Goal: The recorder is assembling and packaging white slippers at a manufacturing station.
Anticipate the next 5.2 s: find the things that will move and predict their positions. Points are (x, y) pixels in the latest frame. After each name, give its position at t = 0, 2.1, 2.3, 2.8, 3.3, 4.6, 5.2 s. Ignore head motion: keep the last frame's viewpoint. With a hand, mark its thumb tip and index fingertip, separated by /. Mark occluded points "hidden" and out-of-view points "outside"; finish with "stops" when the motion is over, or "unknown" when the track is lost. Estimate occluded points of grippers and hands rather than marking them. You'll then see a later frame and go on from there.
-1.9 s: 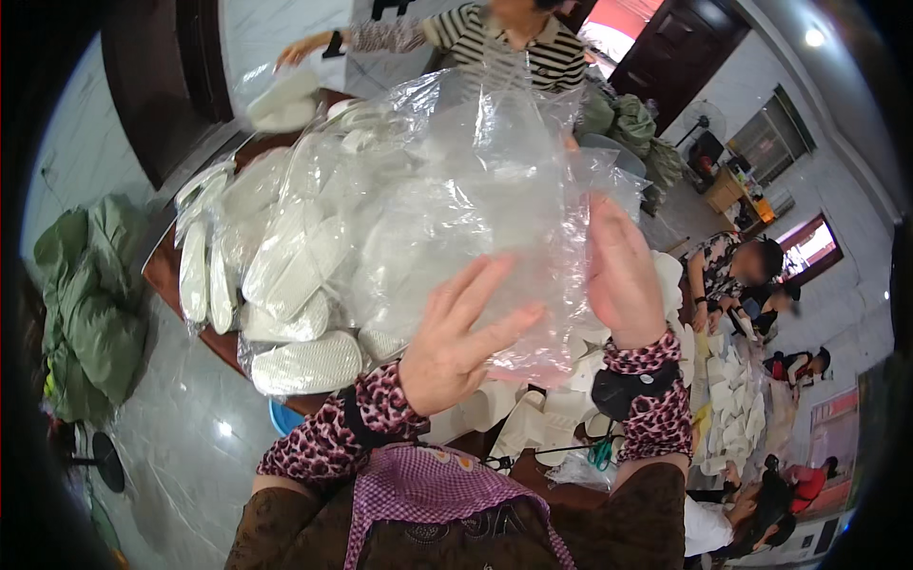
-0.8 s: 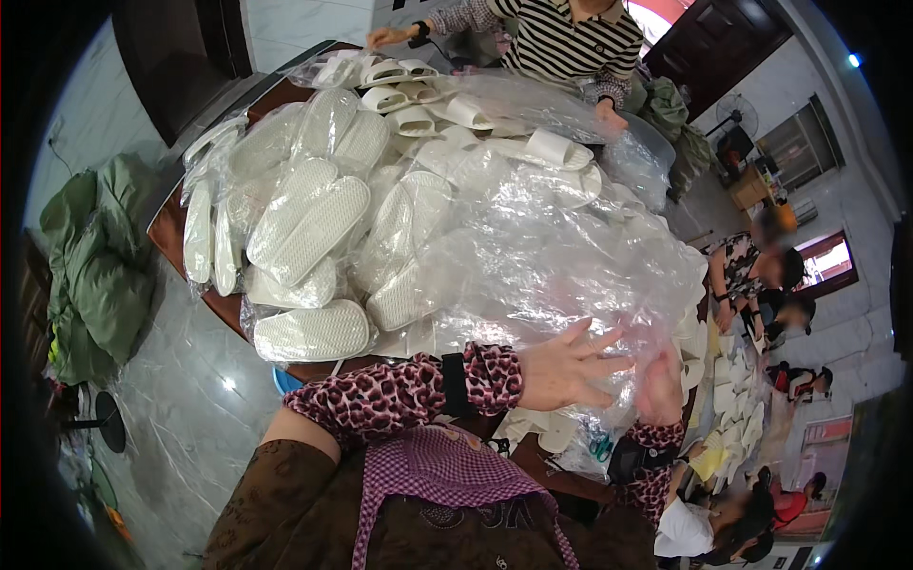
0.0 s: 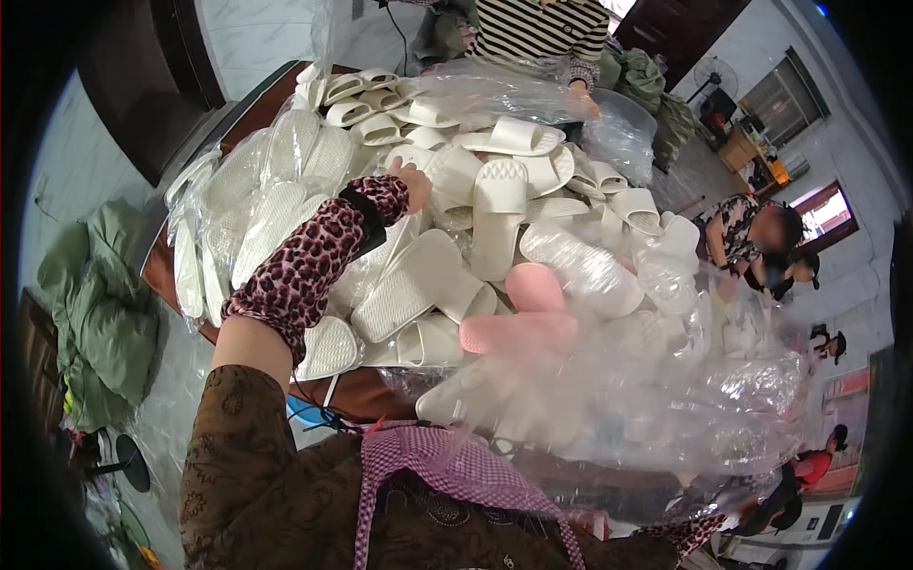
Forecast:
stack of clear plastic bags: (642, 406) (682, 226) (690, 236) (692, 222) (726, 234) (607, 189) (546, 232)
clear plastic bag: hidden (433, 354) (437, 346) (468, 312) (541, 154) (427, 106) hidden
white slipper: (407, 285) (418, 292) (441, 257) stops
left hand: (423, 201)/(422, 193) (414, 358)/(413, 348) (423, 346)/(424, 337) (470, 271)/(466, 276) (482, 75)/(493, 82) (336, 163)/(344, 162) (526, 310)/(531, 290)
right hand: (788, 432)/(794, 419) (781, 274)/(788, 254) (780, 285)/(781, 266) (786, 289)/(791, 271) (801, 307)/(801, 302) (670, 281)/(668, 281) (584, 318)/(587, 310)

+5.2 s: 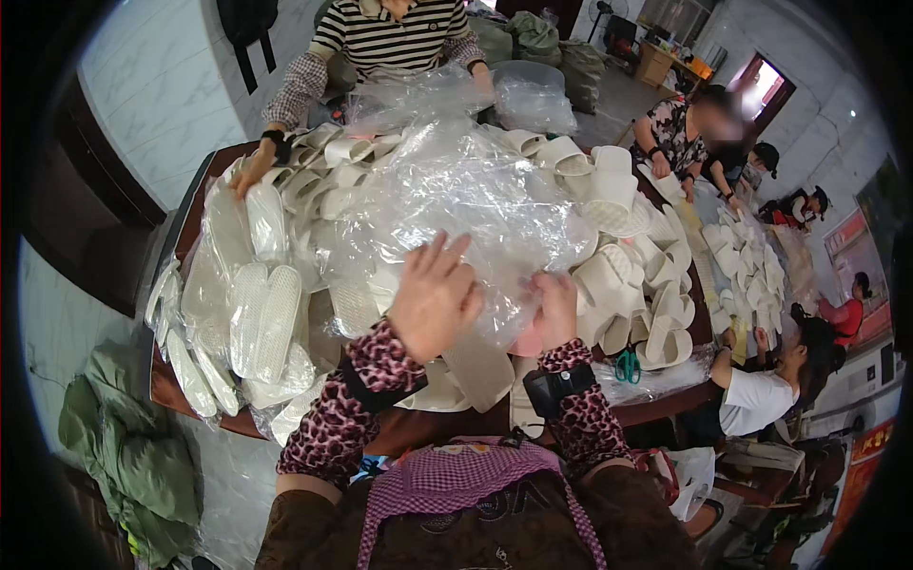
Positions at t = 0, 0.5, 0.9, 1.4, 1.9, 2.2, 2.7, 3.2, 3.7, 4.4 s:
stack of clear plastic bags: (464, 214) (485, 230) (572, 213) (571, 194) (147, 316) (178, 409) (184, 461) (187, 466) (211, 438) (232, 428)
clear plastic bag: (298, 393) (298, 393) (298, 393) (298, 393) (298, 393) (298, 393) (298, 393) (322, 381) (435, 289) (430, 91)
white slipper: (297, 413) (297, 413) (297, 413) (297, 413) (297, 413) (297, 413) (297, 413) (334, 400) (416, 322) (328, 389)
white slipper: (280, 375) (280, 375) (280, 375) (280, 375) (280, 375) (280, 375) (280, 375) (304, 361) (381, 322) (361, 344)
left hand: (468, 288)/(465, 269) (526, 340)/(549, 295) (407, 356)/(382, 332) (303, 412)/(289, 408) (218, 451)/(199, 392) (205, 466)/(204, 448) (220, 542)/(216, 529) (219, 547)/(213, 538) (222, 518)/(219, 505) (231, 508)/(227, 489)
right hand: (539, 275)/(540, 267) (556, 282)/(554, 270) (653, 282)/(646, 271) (676, 269)/(662, 263) (213, 400)/(187, 382) (235, 473)/(213, 459) (278, 487)/(259, 482) (347, 341)/(350, 333) (464, 189)/(462, 186) outside

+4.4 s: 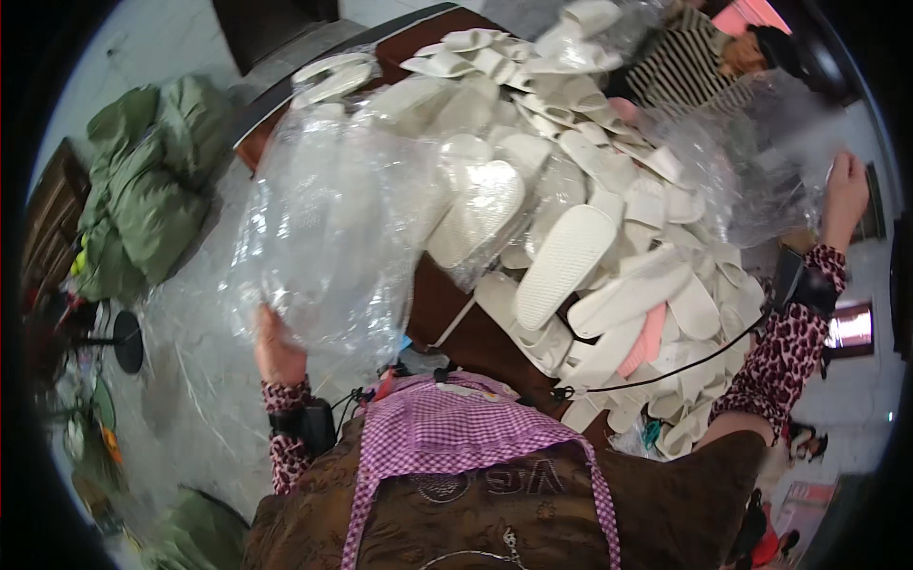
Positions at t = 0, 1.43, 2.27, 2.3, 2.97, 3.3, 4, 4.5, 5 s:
stack of clear plastic bags: (340, 235) (330, 218) (313, 228) (317, 229) (336, 228) (332, 232) (348, 209) (256, 224) (245, 239)
clear plastic bag: (742, 164) (340, 221) hidden hidden hidden hidden hidden hidden hidden
white slipper: (565, 266) (565, 266) (565, 266) (565, 266) (565, 266) (565, 266) (565, 266) (536, 225) (537, 226)
clear plastic bag: (471, 207) (471, 207) (510, 178) (515, 174) (618, 63) (354, 124) (361, 200) hidden hidden
white slipper: (476, 214) (476, 214) (493, 197) (495, 192) (471, 156) (471, 156) (471, 156) hidden hidden
white slipper: (456, 171) (456, 171) (482, 147) (487, 143) hidden hidden hidden hidden hidden
left hand: (263, 310)/(273, 288) (290, 313)/(299, 303) (278, 324)/(283, 307) (277, 322)/(284, 305) (289, 315)/(292, 297) (287, 312)/(293, 288) (272, 310)/(292, 294) (209, 334)/(214, 320) (208, 348)/(213, 331)
right hand: (839, 148)/(840, 151) (324, 344)/(318, 328) (554, 108)/(556, 106) (565, 101)/(567, 98) (690, 10)/(688, 10) (370, 159)/(357, 148) (321, 348)/(301, 328) (508, 257)/(508, 254) (497, 248)/(498, 237)

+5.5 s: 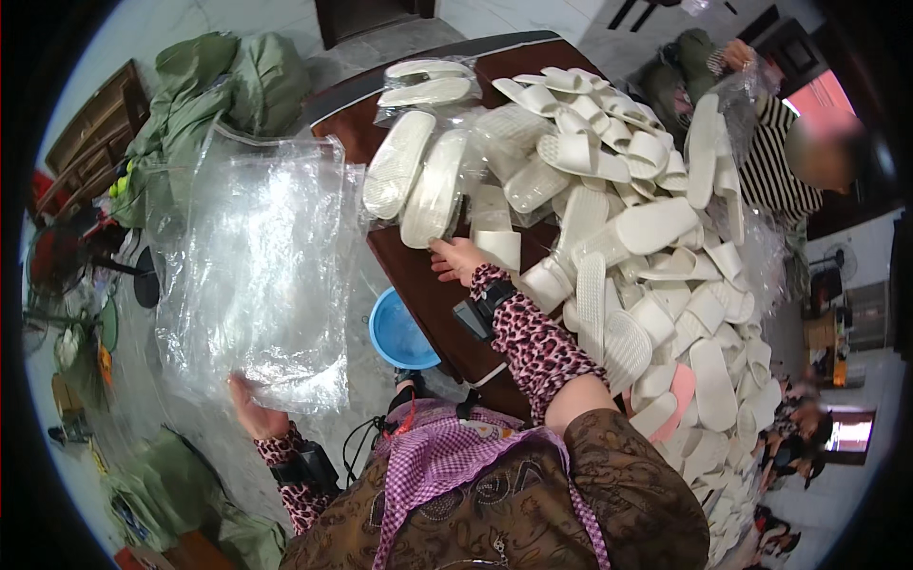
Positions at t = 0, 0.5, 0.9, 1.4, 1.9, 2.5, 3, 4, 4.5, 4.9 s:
stack of clear plastic bags: (264, 271) (276, 268) (325, 259) (341, 266) (359, 281) (361, 278) (337, 279) (292, 242) (308, 250) (306, 245)
clear plastic bag: (417, 178) (510, 215) (595, 267) (561, 264) (592, 257) (692, 52) (347, 246) hidden hidden hidden
white slipper: (434, 188) (494, 261) (566, 302) (563, 294) (587, 292) (548, 304) (548, 304) (562, 298) (643, 329) (754, 404)
white slipper: (398, 164) (504, 209) (602, 247) (565, 228) (569, 213) (563, 230) stops
left hand: (228, 381)/(235, 363) (235, 374)/(242, 355) (262, 349)/(277, 334) (272, 348)/(290, 335) (277, 351)/(297, 335) (287, 346)/(309, 328) (282, 357)/(308, 333) (242, 339)/(257, 322) (252, 341)/(268, 324) (249, 337)/(264, 321)
right hand: (431, 242)/(432, 250) (597, 200)/(593, 202) (655, 268)/(661, 257) (629, 249)/(626, 254) (686, 226)/(681, 219) (682, 155)/(671, 127) (333, 372)/(320, 353) (609, 304)/(628, 284) (690, 320)/(699, 302) (803, 393)/(816, 386)

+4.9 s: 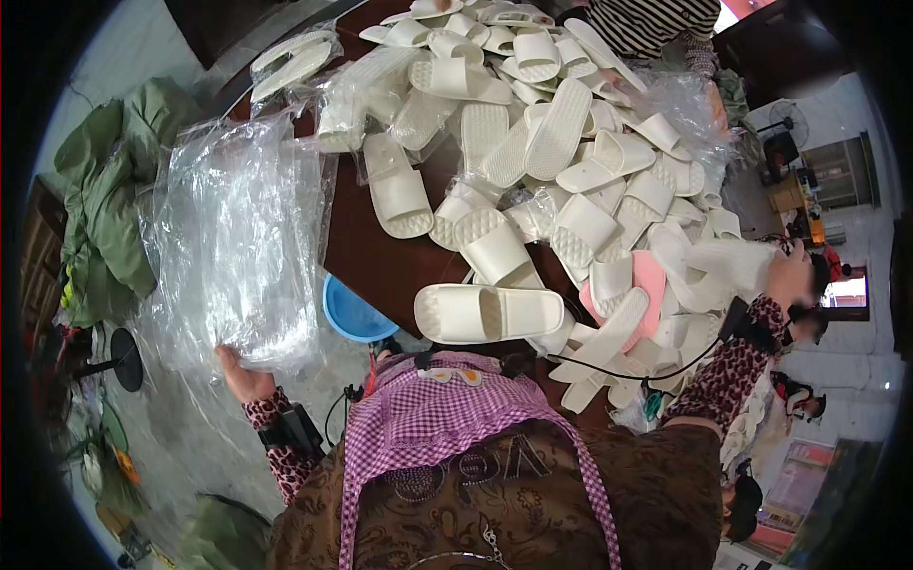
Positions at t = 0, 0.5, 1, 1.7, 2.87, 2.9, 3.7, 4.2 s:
stack of clear plastic bags: (240, 242) (243, 234) (239, 245) (243, 244) (249, 244) (249, 243) (257, 248) (275, 214)
white slipper: (489, 313) (481, 314) (657, 230) hidden hidden hidden hidden hidden
white slipper: (498, 252) (498, 252) (607, 238) hidden hidden hidden hidden hidden
clear plastic bag: (496, 211) (496, 211) (496, 211) (493, 196) (361, 98) (333, 123) (410, 183) (610, 19)
white slipper: (459, 215) (459, 215) (459, 215) (465, 209) (446, 196) (449, 166) (423, 210) (419, 204)
white slipper: (535, 217) (535, 217) (535, 217) (520, 218) (531, 184) (507, 194) (495, 211) (481, 200)
left hand: (216, 347)/(225, 327) (218, 343)/(227, 327) (218, 349)/(228, 331) (218, 351)/(228, 331) (223, 349)/(232, 329) (223, 349)/(233, 328) (228, 350)/(239, 326) (226, 327)/(240, 299)
right hand: (781, 246)/(793, 236) (478, 295)/(470, 287) (701, 224)/(701, 216) (505, 213)/(516, 180) (573, 113)/(564, 104) (534, 144)/(522, 132) (512, 129)/(513, 127) (738, 31)/(731, 21)

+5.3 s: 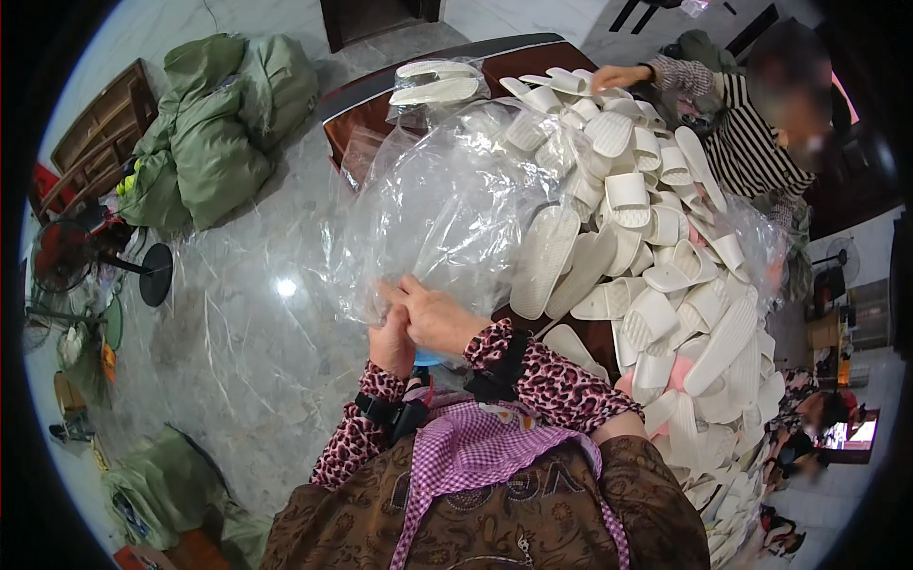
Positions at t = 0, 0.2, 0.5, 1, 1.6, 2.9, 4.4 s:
stack of clear plastic bags: (435, 221) (443, 216) (421, 249) (320, 257) (309, 284) (361, 259) (411, 184)
clear plastic bag: (492, 150) (492, 150) (492, 150) (492, 150) (482, 152) (519, 178) (728, 215)
white slipper: (477, 158) (477, 158) (477, 158) (477, 158) (469, 165) (508, 196) (604, 281)
white slipper: (509, 152) (509, 152) (509, 152) (509, 152) (501, 150) (537, 172) (594, 219)
left hand: (387, 301)/(395, 282) (374, 296)/(389, 283) (348, 308)/(369, 290) (268, 339)/(285, 321) (271, 358)/(287, 341) (297, 348)/(315, 328) (332, 264)/(357, 249)
right hand: (399, 320)/(386, 286) (399, 318)/(385, 285) (437, 261)/(436, 233) (519, 200)/(525, 196) (534, 179)/(545, 178) (563, 216)/(559, 213) (801, 199)/(798, 200)

